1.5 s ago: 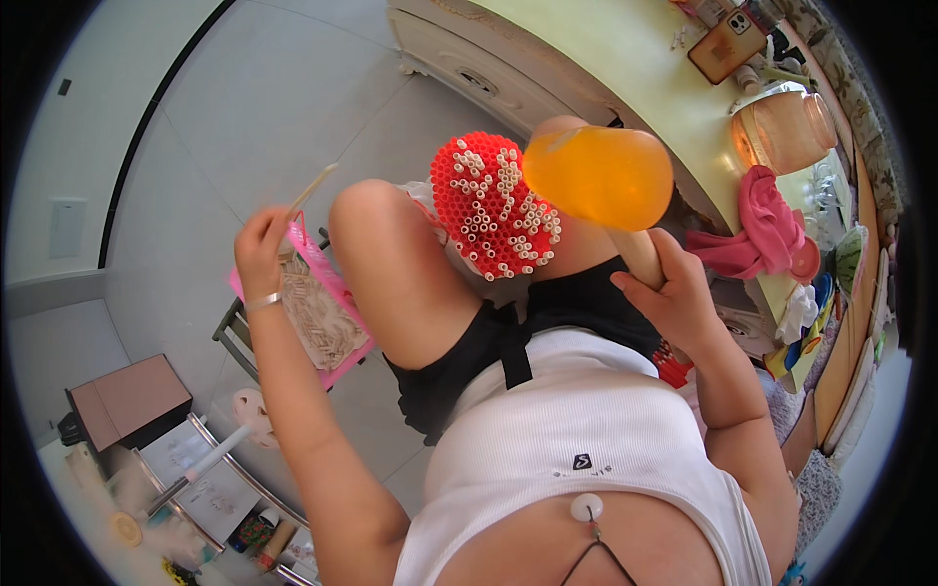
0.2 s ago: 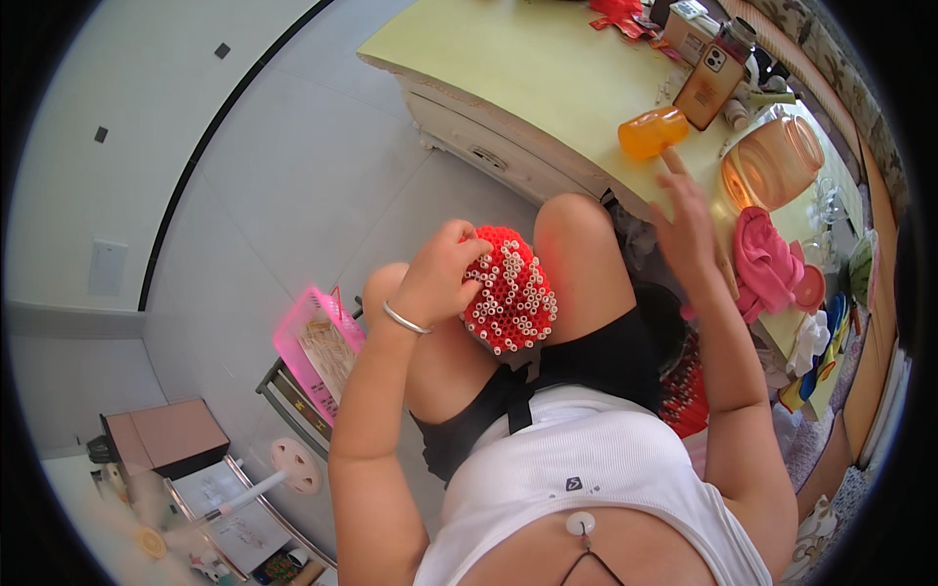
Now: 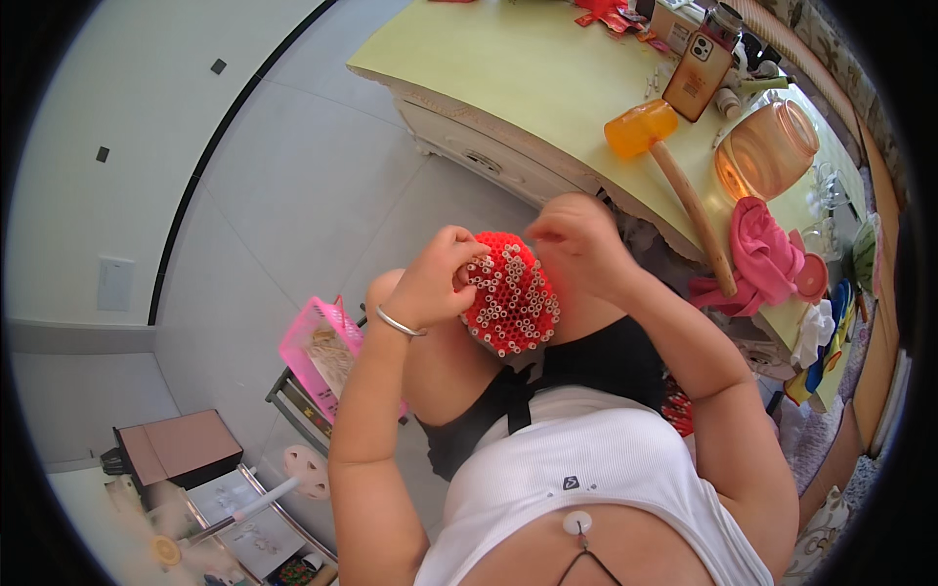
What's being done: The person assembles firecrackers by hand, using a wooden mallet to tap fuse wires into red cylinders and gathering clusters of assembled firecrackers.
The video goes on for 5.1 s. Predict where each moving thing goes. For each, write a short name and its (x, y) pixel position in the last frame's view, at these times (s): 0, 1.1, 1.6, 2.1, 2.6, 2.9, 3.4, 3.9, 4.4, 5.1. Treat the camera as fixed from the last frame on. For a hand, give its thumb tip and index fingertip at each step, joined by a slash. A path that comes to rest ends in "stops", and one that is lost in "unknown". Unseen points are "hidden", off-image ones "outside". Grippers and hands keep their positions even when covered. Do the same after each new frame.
bunch of red firecracker tubes: (475, 264) (456, 243) (309, 164) (641, 262) (722, 300) (687, 350) hidden hidden hidden hidden
bunch of red firecracker tubes: hidden hidden hidden hidden hidden hidden (452, 249) (465, 259) (458, 247) (882, 301)
left hand: (473, 282)/(487, 259) (437, 223)/(436, 219) (384, 226)/(388, 222) (486, 263)/(482, 244) (456, 248)/(453, 242) (449, 250)/(446, 245) (448, 247)/(444, 240) (434, 251)/(443, 231) (388, 259)/(384, 227) (488, 262)/(486, 238)
right hand: (545, 250)/(532, 231) (459, 266)/(467, 238) (150, 81)/(209, 68) unknown

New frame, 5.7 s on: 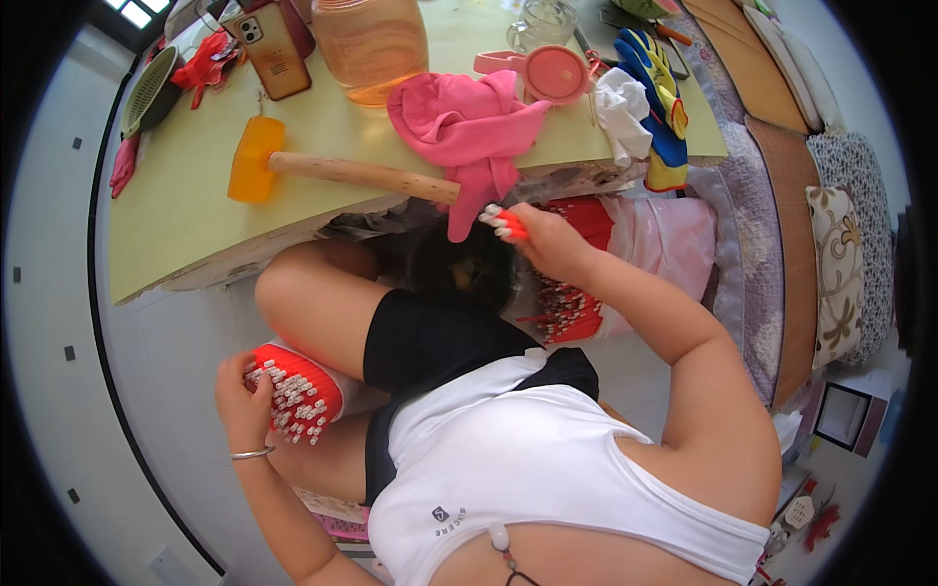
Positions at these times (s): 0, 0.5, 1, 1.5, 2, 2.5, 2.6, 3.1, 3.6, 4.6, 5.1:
bunch of red firecracker tubes: (513, 227) (474, 286) hidden hidden hidden hidden hidden hidden hidden hidden hidden
bunch of red firecracker tubes: hidden hidden hidden hidden (257, 364) (259, 369) (261, 367) (248, 377) (268, 371) (211, 392) (234, 382)
left hand: (260, 375)/(252, 358) (260, 377)/(251, 359) (271, 376)/(258, 355) (269, 373)/(257, 358) (255, 384)/(243, 366) (280, 387)/(243, 372) (279, 385)/(247, 373) (263, 385)/(237, 378) (271, 386)/(252, 379) (272, 416)/(220, 390) (252, 415)/(197, 375)
right hand: (504, 240)/(504, 224) (482, 287)/(474, 275) (593, 265)/(587, 258) (492, 278)/(486, 267) (258, 368)/(245, 365) (266, 366)/(253, 358) (268, 365)/(256, 356) (259, 371)/(244, 366) (288, 386)/(260, 370) (220, 422)/(214, 407) (243, 408)/(235, 401)

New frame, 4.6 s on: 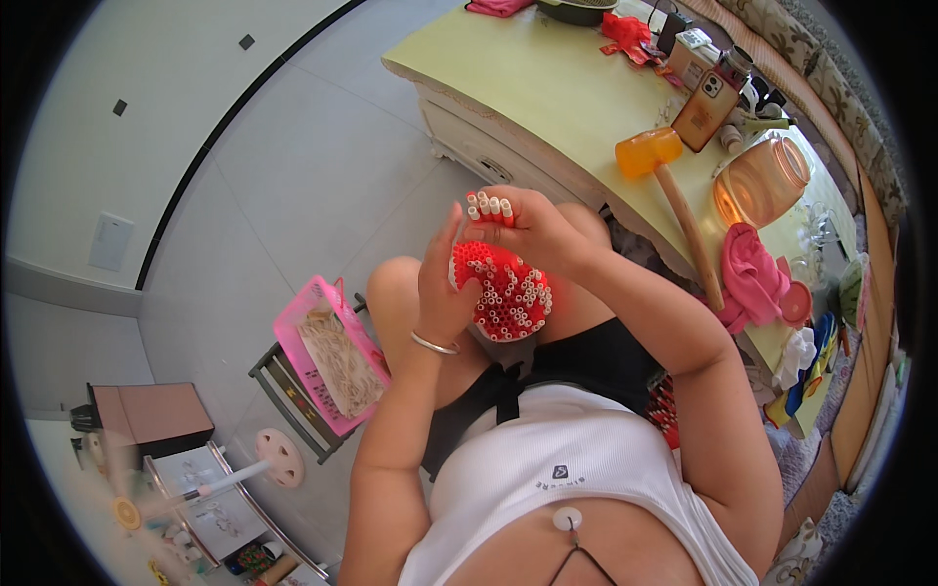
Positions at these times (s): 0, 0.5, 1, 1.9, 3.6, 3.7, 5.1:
bunch of red firecracker tubes: (494, 215) (501, 231) (502, 136) (773, 322) hidden hidden hidden
left hand: (471, 281)/(465, 217) (481, 266)/(495, 192) (500, 297)/(495, 246) (513, 295)/(510, 240) (500, 266)/(516, 265) (499, 268)/(515, 268) (494, 271)/(503, 267)
right hand: (468, 238)/(472, 224) (478, 252)/(474, 240) (413, 38)/(425, 44) (761, 285)/(762, 286) (593, 291)/(594, 285) (578, 285)/(579, 277) (493, 230)/(500, 222)

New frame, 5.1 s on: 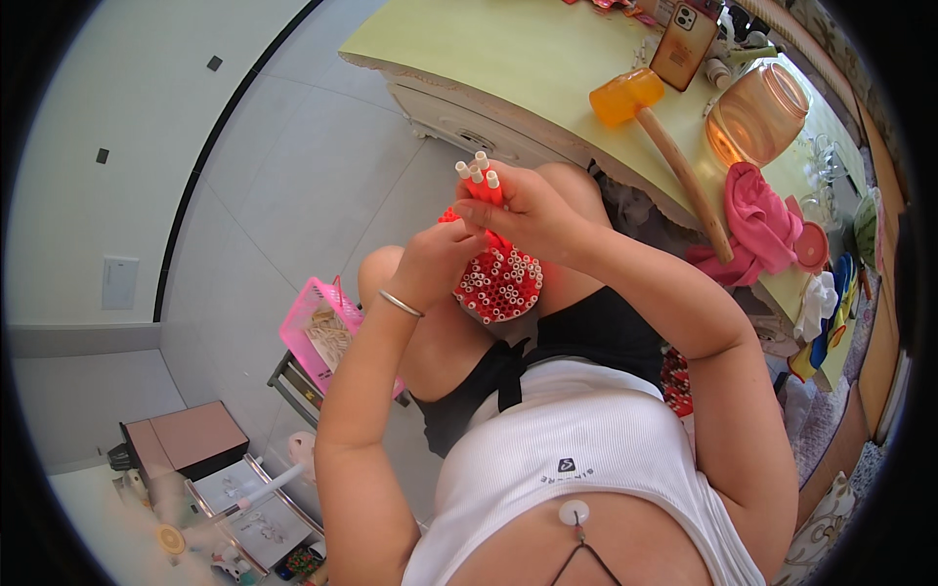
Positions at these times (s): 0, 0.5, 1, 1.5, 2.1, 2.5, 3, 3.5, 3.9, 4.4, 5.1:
bunch of red firecracker tubes: (485, 193) (489, 191) (473, 217) (477, 221) (418, 211) outside (881, 298) (852, 349) (832, 344) (724, 337) (656, 364)
single red tube: hidden hidden hidden hidden hidden hidden (666, 225) (650, 278) (674, 200) (658, 219) (652, 228)
left hand: (478, 248)/(487, 243) (447, 230)/(452, 217) (445, 245)/(441, 230) (415, 223)/(413, 220) (454, 259)/(412, 197) (516, 243)/(510, 214) (479, 254)/(479, 229) (475, 250)/(483, 234) (451, 237)/(453, 232) (449, 237)/(453, 231) unknown
right hand: (459, 210)/(466, 199) (459, 211)/(449, 189) (460, 242)/(446, 223) (463, 248)/(449, 227) (389, 244)/(383, 230) unknown

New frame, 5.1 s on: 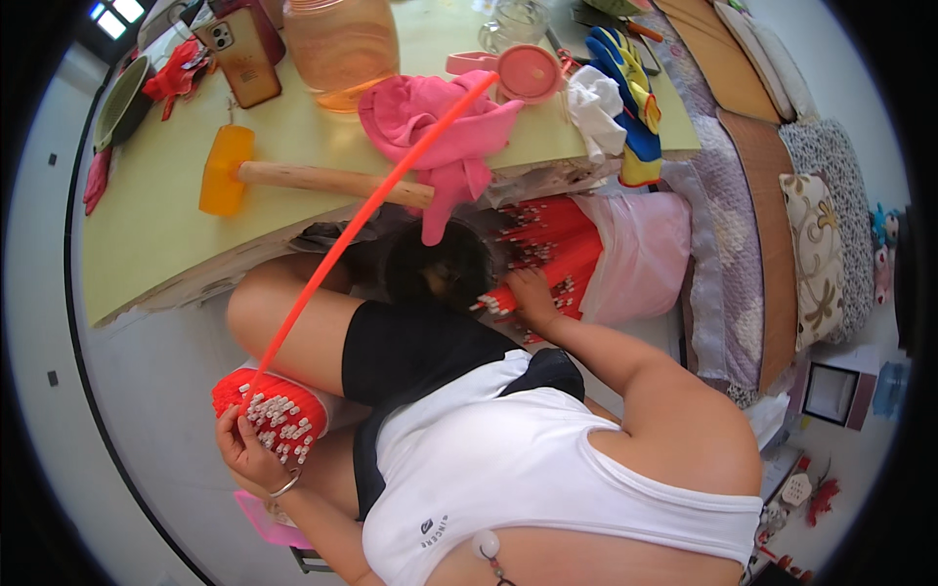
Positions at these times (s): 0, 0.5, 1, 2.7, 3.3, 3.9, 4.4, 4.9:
single red tube: (359, 234) (357, 247) (365, 224) (358, 217) (117, 512) (90, 494) (195, 454) hidden
single red tube: hidden hidden hidden (536, 218) (272, 368) (98, 480) hidden hidden
right hand: (514, 297)/(504, 280) (583, 252)/(581, 248) (585, 239)/(580, 234) (613, 73)/(548, 21) unknown

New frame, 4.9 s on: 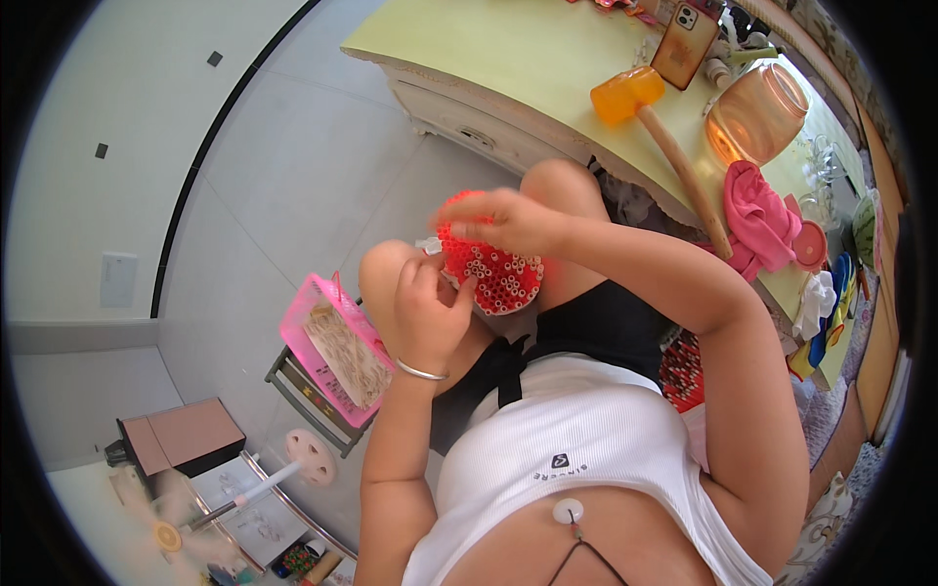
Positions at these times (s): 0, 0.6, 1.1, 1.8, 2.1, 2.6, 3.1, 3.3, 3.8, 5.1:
bunch of red firecracker tubes: hidden (484, 259) (463, 271) (481, 232) (501, 110) (861, 268) (750, 294) (717, 292) (671, 327) (643, 367)
left hand: (467, 279)/(450, 256) (482, 271)/(478, 251) (458, 290)/(445, 243) (422, 279)/(399, 247) (511, 261)/(499, 227) (474, 270)/(485, 247) (470, 278)/(477, 242) (469, 276)/(475, 240) (454, 271)/(460, 246) (460, 243)/(464, 227)
right hand: (458, 231)/(443, 230) (503, 241)/(495, 232) (463, 294)/(441, 269) (452, 273)/(423, 246) (199, 149)/(233, 121) unknown

